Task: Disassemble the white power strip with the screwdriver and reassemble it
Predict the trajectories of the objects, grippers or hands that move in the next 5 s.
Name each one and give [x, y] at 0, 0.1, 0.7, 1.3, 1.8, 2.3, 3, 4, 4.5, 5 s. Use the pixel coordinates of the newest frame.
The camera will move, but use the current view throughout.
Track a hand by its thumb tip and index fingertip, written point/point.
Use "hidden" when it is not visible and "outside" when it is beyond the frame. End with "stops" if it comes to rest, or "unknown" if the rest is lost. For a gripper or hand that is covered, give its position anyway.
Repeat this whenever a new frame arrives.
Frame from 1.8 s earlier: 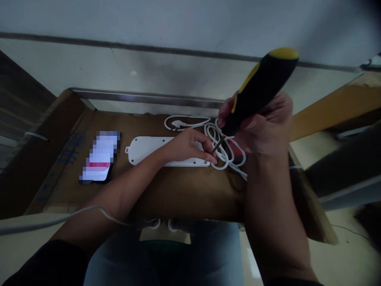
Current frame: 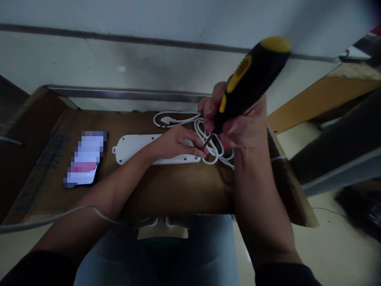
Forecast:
black and yellow screwdriver: [233, 102] [230, 107] [235, 110] [240, 102] [235, 105] [226, 108] [236, 101] [244, 105] [242, 104] [241, 104]
left hand: [207, 158]/[206, 155] [206, 159]/[205, 154] [207, 160]/[204, 156] [210, 160]/[203, 155] [209, 159]/[208, 155] [210, 161]/[202, 154] [213, 154]/[212, 152] [217, 153]/[216, 152] [220, 152]/[211, 150] [216, 151]/[212, 150]
right hand: [219, 127]/[218, 106] [227, 123]/[213, 111] [230, 130]/[228, 94] [216, 136]/[224, 100] [241, 130]/[217, 97] [229, 134]/[208, 101] [242, 124]/[222, 87] [236, 141]/[233, 86] [224, 142]/[231, 97] [225, 132]/[234, 92]

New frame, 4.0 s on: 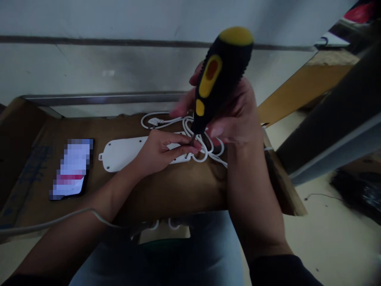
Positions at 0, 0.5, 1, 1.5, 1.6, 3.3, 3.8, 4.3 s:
black and yellow screwdriver: [207, 102] [205, 100] [206, 100] [202, 97] [200, 94] hidden hidden [203, 108]
left hand: [201, 151]/[200, 150] [203, 150]/[195, 149] [199, 149]/[196, 148] [201, 149]/[190, 147] [198, 152]/[194, 150] [200, 148]/[189, 147] [197, 153]/[196, 151] [199, 147]/[191, 149]
right hand: [203, 139]/[196, 84] [194, 140]/[196, 94] [195, 131]/[198, 89] [186, 129]/[183, 84] [188, 126]/[184, 83] unknown

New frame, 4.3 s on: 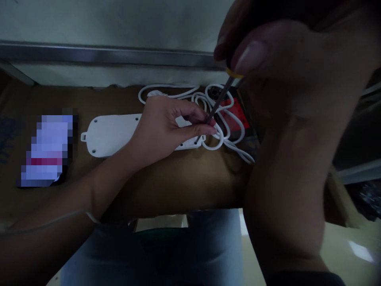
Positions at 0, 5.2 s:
left hand: [220, 125]/[206, 130] [205, 131]/[207, 127]

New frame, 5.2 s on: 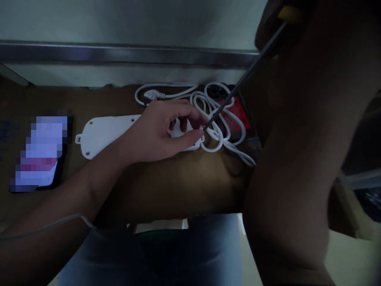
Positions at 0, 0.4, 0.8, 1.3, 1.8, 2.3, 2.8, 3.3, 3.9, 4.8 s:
black and yellow screwdriver: hidden [300, 7] hidden hidden outside hidden hidden outside outside hidden
small metal screw: [202, 130] [195, 132] hidden hidden hidden [194, 175] stops
left hand: [202, 134]/[205, 129] [197, 137]/[192, 138] [200, 166]/[197, 174] [195, 175]/[191, 178] [197, 177]/[193, 181] [213, 148]/[202, 154] [188, 115]/[190, 107] [192, 102]/[199, 104] [193, 104]/[195, 106] [195, 105]/[197, 107]

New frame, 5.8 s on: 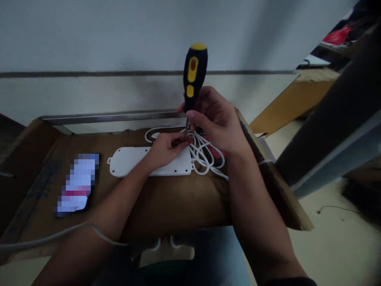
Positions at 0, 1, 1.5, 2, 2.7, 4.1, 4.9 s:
black and yellow screwdriver: [190, 97] [192, 94] [192, 93] [192, 93] [197, 90] [191, 91] [198, 89]
left hand: [190, 143]/[194, 144] [189, 142]/[186, 142] [189, 140]/[192, 139] stops
right hand: [187, 115]/[187, 97] [177, 113]/[198, 108] [181, 110]/[188, 103] [178, 112]/[190, 104] [181, 107]/[198, 106] [182, 108]/[186, 100] [189, 107]/[198, 107]

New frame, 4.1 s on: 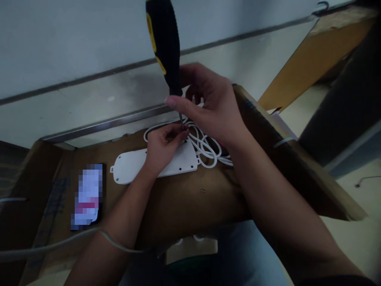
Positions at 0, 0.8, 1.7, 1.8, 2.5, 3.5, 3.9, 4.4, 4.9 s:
black and yellow screwdriver: [172, 74] [181, 70] [178, 71] [179, 72] [187, 73] [178, 73] [183, 73] [180, 75] [173, 76]
right hand: [166, 98]/[171, 87] [176, 95]/[186, 93] [177, 89]/[183, 79] [178, 92]/[180, 83] [183, 94]/[181, 74] [173, 97]/[183, 82] [172, 97]/[176, 77] [179, 101]/[173, 70] [175, 100]/[172, 75]

